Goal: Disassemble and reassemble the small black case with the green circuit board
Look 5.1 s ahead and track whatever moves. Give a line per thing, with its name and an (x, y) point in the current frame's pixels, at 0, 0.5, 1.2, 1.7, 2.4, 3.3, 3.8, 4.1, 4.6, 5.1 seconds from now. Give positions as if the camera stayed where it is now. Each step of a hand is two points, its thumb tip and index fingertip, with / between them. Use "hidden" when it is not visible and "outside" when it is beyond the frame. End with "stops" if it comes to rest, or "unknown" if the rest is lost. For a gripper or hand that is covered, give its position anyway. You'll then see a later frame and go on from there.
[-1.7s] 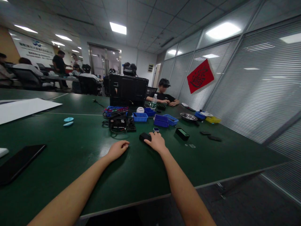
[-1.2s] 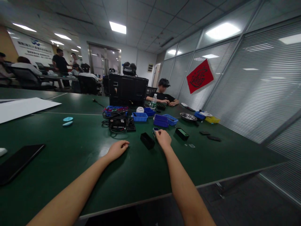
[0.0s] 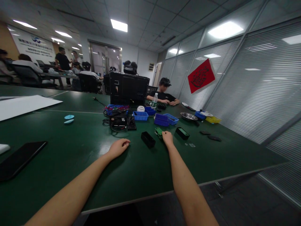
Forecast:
small black case: (148, 139) (148, 139) (144, 144) (144, 144) (145, 143) (153, 135) (148, 137) (143, 137) (144, 137) (146, 136)
green circuit board: (159, 133) (156, 133) (149, 129) (144, 136) (145, 139) (153, 132) (148, 135) (143, 134) (144, 135) hidden
left hand: (128, 144)/(130, 142) (128, 144)/(130, 142) (140, 146)/(137, 133) (140, 146)/(139, 136) (139, 145)/(138, 135) (136, 143)/(136, 137) (136, 143)/(137, 137) (137, 143)/(137, 137) (139, 145)/(140, 137) (137, 143)/(138, 138)
right hand: (163, 132)/(161, 134) (157, 135)/(159, 132) (152, 132)/(152, 127) (149, 138)/(148, 134) (150, 142)/(148, 135) (156, 134)/(158, 136) (150, 133)/(152, 135) (145, 137)/(146, 136) (146, 138)/(146, 134) (146, 140)/(150, 131)

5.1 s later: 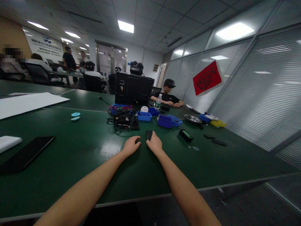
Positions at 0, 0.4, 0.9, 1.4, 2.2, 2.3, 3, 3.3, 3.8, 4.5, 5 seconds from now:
small black case: (149, 136) (141, 137) (140, 139) (133, 136) (104, 135) (102, 135) (73, 130) (68, 129) (70, 129) (92, 130) (122, 135)
left hand: (140, 143)/(141, 138) (134, 140)/(137, 134) (136, 135)/(135, 132) (135, 142)/(130, 132) (107, 138)/(100, 131) (104, 138)/(97, 131) (80, 133)/(69, 132) (76, 132)/(60, 130) (76, 131)/(64, 131) (96, 134)/(87, 131) (126, 139)/(120, 133)
right hand: (149, 140)/(153, 132) (138, 143)/(142, 133) (144, 139)/(142, 136) (145, 140)/(143, 139) stops

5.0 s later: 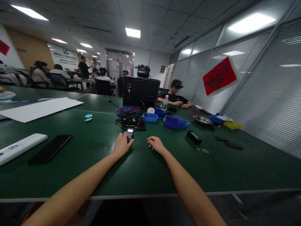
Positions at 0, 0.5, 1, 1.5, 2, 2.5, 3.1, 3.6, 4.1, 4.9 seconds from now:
small black case: (129, 136) (145, 138) (149, 136) (166, 133) (167, 133) (167, 133) (172, 126) (152, 138) stops
left hand: (132, 139)/(127, 133) (148, 144)/(143, 134) (145, 146)/(149, 143) (144, 147)/(147, 143) (145, 147)/(147, 143) (145, 147)/(147, 143) (145, 147)/(147, 143) (145, 147)/(146, 139) (145, 147)/(147, 141) (145, 147)/(147, 142)
right hand: (149, 142)/(147, 141) (150, 139)/(148, 139) (150, 141)/(153, 136) (165, 137)/(171, 136) (164, 137)/(171, 136) (165, 137)/(171, 137) (171, 129)/(176, 128) (156, 136)/(154, 141) (167, 132)/(166, 133) (165, 135)/(170, 137)

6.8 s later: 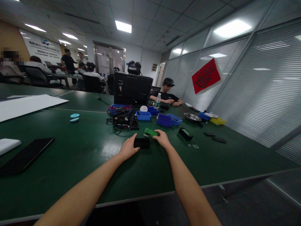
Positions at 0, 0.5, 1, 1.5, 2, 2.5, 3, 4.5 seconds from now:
small black case: (142, 143) (140, 142) (141, 142) (142, 142) (142, 141) (157, 134) (151, 134) (142, 139)
green circuit board: (151, 132) (142, 136) (142, 137) (142, 139) (142, 139) (157, 131) hidden hidden
right hand: (154, 137)/(154, 131) (146, 140)/(145, 133) (147, 140)/(145, 134) (146, 142)/(144, 136) (145, 144)/(144, 137) (159, 132)/(161, 135) (151, 137)/(156, 132) (145, 137)/(145, 136)

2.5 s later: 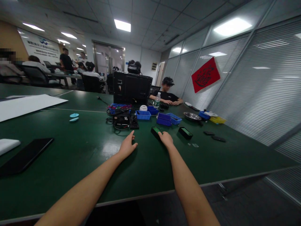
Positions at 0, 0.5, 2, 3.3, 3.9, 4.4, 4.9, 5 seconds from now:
small black case: (157, 133) (151, 133) (141, 138) (128, 134) (118, 134) (89, 131) (83, 130) (83, 130)
left hand: (137, 144)/(134, 131) (136, 144)/(134, 131) (138, 142)/(135, 131) (128, 139)/(124, 127) (118, 138)/(112, 127) (92, 134)/(81, 131) (88, 132)/(72, 129) (88, 132)/(72, 129)
right hand: (159, 131)/(161, 134) (151, 136)/(155, 131) (144, 136)/(144, 135) (147, 137)/(146, 135) stops

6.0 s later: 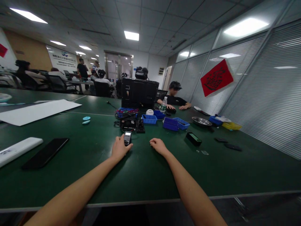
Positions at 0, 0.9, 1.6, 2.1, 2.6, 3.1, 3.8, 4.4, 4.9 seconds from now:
small black case: (127, 138) (150, 138) (163, 129) (143, 142) (145, 142) stops
green circuit board: hidden hidden (158, 137) (158, 137) (157, 136) (163, 136) (167, 135) (164, 137) (164, 137)
left hand: (131, 144)/(124, 135) (144, 149)/(146, 144) (143, 150)/(145, 145) (144, 148)/(145, 145) (143, 149)/(144, 141) stops
right hand: (151, 143)/(149, 143) (150, 141)/(155, 135) (163, 130)/(165, 129) (147, 141)/(145, 142) (157, 139)/(159, 134) (163, 135)/(167, 134) (165, 137)/(170, 134) (166, 135)/(169, 136) (164, 139)/(168, 137)

